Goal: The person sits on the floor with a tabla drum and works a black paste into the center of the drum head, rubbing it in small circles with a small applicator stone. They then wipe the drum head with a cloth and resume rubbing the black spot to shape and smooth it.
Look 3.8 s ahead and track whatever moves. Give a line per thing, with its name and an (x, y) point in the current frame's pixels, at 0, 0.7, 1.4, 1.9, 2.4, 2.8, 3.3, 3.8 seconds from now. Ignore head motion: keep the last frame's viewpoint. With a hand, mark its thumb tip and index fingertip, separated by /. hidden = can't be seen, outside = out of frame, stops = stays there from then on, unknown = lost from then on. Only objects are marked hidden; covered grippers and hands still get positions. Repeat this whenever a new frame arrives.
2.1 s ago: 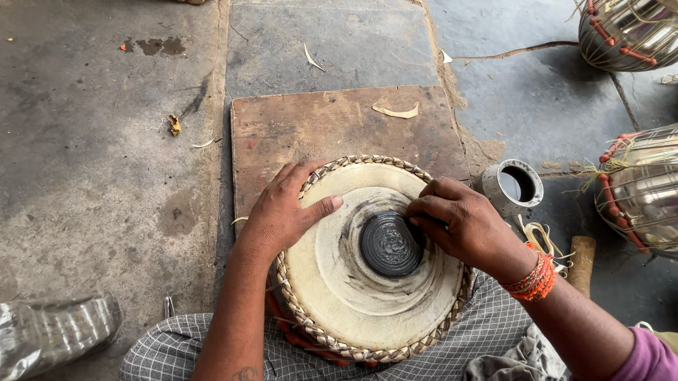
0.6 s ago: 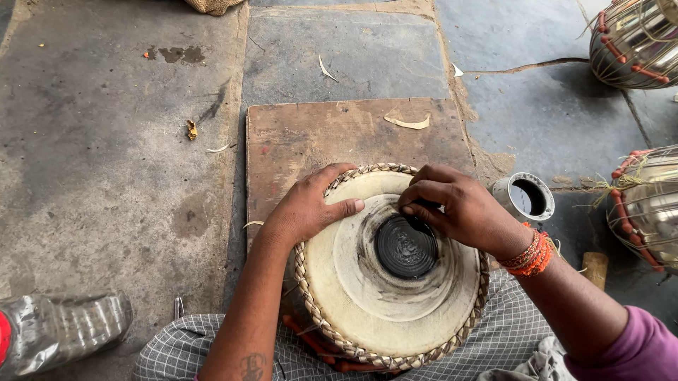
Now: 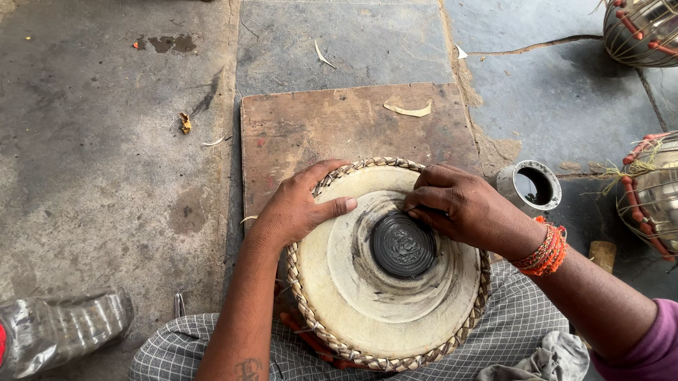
small smooth black stone: hidden hidden (463, 291) (470, 213) (421, 202) (433, 209) (449, 219) (465, 228)
small dark scraper blade: hidden hidden (432, 286) (436, 215) hidden hidden hidden (425, 232)
left hand: (358, 206)/(341, 163) (358, 206)/(340, 162) (356, 198)/(334, 160) (343, 188)/(312, 151) (362, 190)/(355, 158) (358, 192)/(352, 160) (356, 187)/(348, 156) (351, 176)/(327, 144)
right hand: (411, 219)/(406, 203) (427, 225)/(423, 211) (429, 290)/(428, 282) (444, 213)/(444, 206) (400, 206)/(398, 196) (414, 223)/(411, 210) (421, 263)/(422, 253) (435, 227)/(438, 218)

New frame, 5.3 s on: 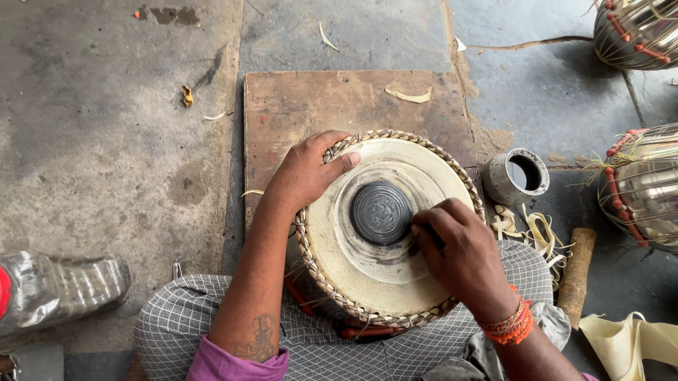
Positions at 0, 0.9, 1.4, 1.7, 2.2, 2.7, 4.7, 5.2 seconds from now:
tabla drum with black center spot and braided rim: (390, 229) (334, 237) (328, 229) (332, 222) (365, 207) stops
small smooth black stone: (432, 235) (470, 224) stops
grey cloth rag: (519, 341) (519, 341) (519, 341) (519, 341) outside outside hidden (607, 218)
left hand: (359, 157)/(345, 136) (311, 167)/(296, 143) (308, 164)/(289, 141) (308, 160)/(287, 137) (470, 311)/(472, 277) (432, 309)/(446, 294) unknown
right hand: (415, 231)/(415, 221) (439, 201)/(438, 193) (427, 210)/(421, 203) (466, 213)/(467, 206) (505, 366)/(499, 347) (535, 360)/(518, 329) (485, 230)/(445, 216) (578, 223)/(542, 192)

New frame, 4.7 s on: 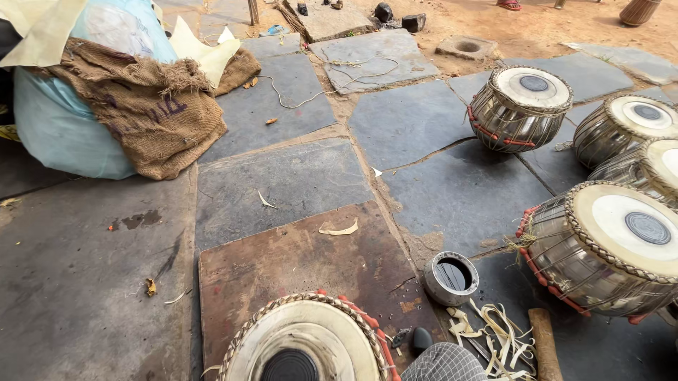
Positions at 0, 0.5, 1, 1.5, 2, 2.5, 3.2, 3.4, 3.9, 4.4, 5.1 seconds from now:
tabla drum with black center spot and braided rim: (305, 355) (305, 355) outside outside (334, 380) (335, 360) (308, 376) (308, 376) (320, 374) (334, 375) (312, 370)
grey cloth rag: hidden (494, 342) (388, 344) outside outside outside outside outside outside outside outside
right hand: (422, 354)/(393, 341) (500, 322)/(465, 296) (384, 349)/(367, 331) (354, 359)/(331, 340) outside outside outside outside (358, 337)/(341, 321) outside outside

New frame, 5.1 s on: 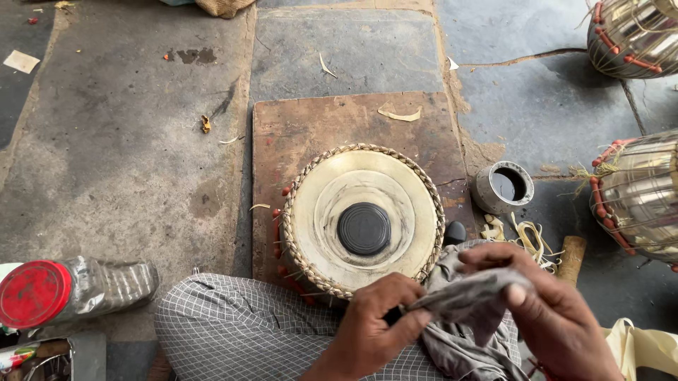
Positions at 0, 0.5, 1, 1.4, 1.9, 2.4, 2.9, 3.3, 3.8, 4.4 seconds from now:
tabla drum with black center spot and braided rim: (362, 222) (362, 222) (362, 226) (371, 232) (370, 229) (352, 221) (346, 221) (346, 221) (348, 221) (356, 238)
grey cloth rag: (468, 312) (443, 325) (459, 316) (453, 319) (449, 313) (462, 313) (442, 310) (449, 310) (438, 308) (451, 290)
left hand: (428, 315)/(419, 315) (399, 296)/(391, 309) (315, 179)/(307, 158) (317, 185)/(318, 169) (307, 184)/(307, 170) (328, 239)/(307, 213) (393, 260)/(388, 278) (420, 272)/(410, 284) (310, 175)/(292, 154) (324, 177)/(326, 164)
right hand: (507, 286)/(470, 273) (488, 347)/(481, 343) (407, 218)/(384, 196) (419, 245)/(396, 227) (414, 275)/(400, 250) (492, 274)/(463, 255) (470, 277)/(448, 246) (466, 306)/(440, 287) (413, 244)/(409, 216) (405, 211)/(378, 190)

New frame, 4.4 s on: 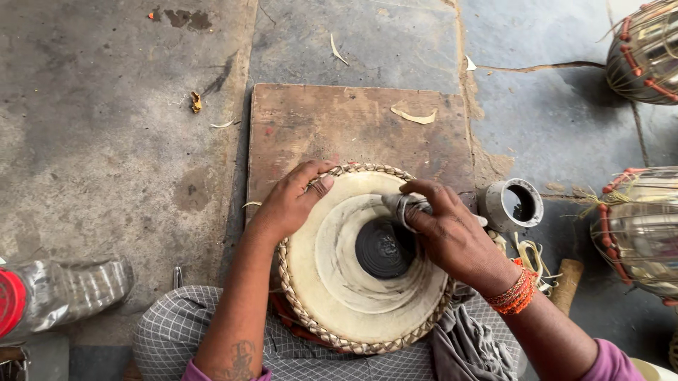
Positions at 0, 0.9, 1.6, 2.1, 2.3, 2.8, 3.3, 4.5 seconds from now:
grey cloth rag: (464, 323) (468, 313) (478, 358) (486, 341) (477, 344) (468, 352) (467, 348) (464, 344)
left hand: (330, 181)/(332, 165) (317, 183)/(312, 175) (418, 294)/(413, 270) (424, 283)/(419, 283) (426, 276)/(410, 283) (420, 293)/(408, 300) (402, 293)/(395, 290) (325, 206)/(326, 186)
right hand: (418, 229)/(392, 204) (421, 304)/(410, 277) (502, 337)/(454, 304) (500, 309)/(475, 253) (496, 318)/(474, 253) (500, 328)/(478, 319) (496, 321)/(484, 319) (432, 267)/(414, 244)

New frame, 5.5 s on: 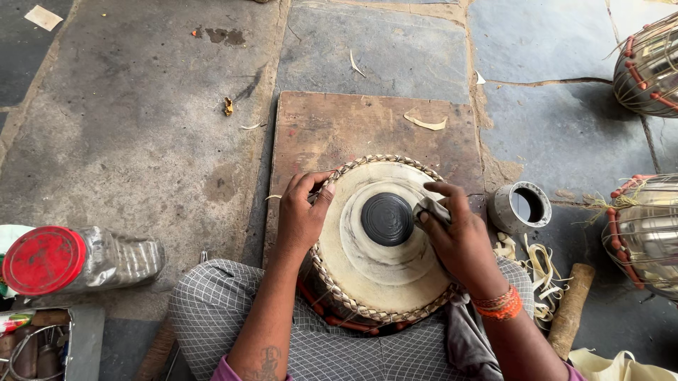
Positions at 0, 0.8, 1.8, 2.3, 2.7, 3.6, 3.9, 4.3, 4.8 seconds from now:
tabla drum with black center spot and braided rim: (387, 238) (389, 238) (386, 241) (386, 240) (383, 240) (384, 237) (383, 232) (370, 230) (363, 235)
grey cloth rag: (468, 323) (446, 259) (468, 279) (454, 290) (459, 305) (492, 323) stops
small dark scraper blade: (457, 238) (457, 238) (457, 238) (457, 238) (457, 238) (457, 238) (457, 238) (457, 238) (439, 234)
left hand: (333, 184)/(329, 174) (337, 189)/(332, 178) (326, 188)/(323, 176) (323, 187)/(322, 175) (327, 187)/(325, 177) (326, 174)/(323, 165) (337, 158)/(337, 147) (359, 146)/(354, 142) (335, 158)/(331, 154)
right hand: (422, 216)/(430, 200) (364, 238)/(362, 226) (380, 197)/(378, 194) (351, 254)/(351, 248) (405, 217)/(405, 212) (406, 325)/(405, 320) outside (453, 220)/(453, 218) (422, 233)/(422, 216)

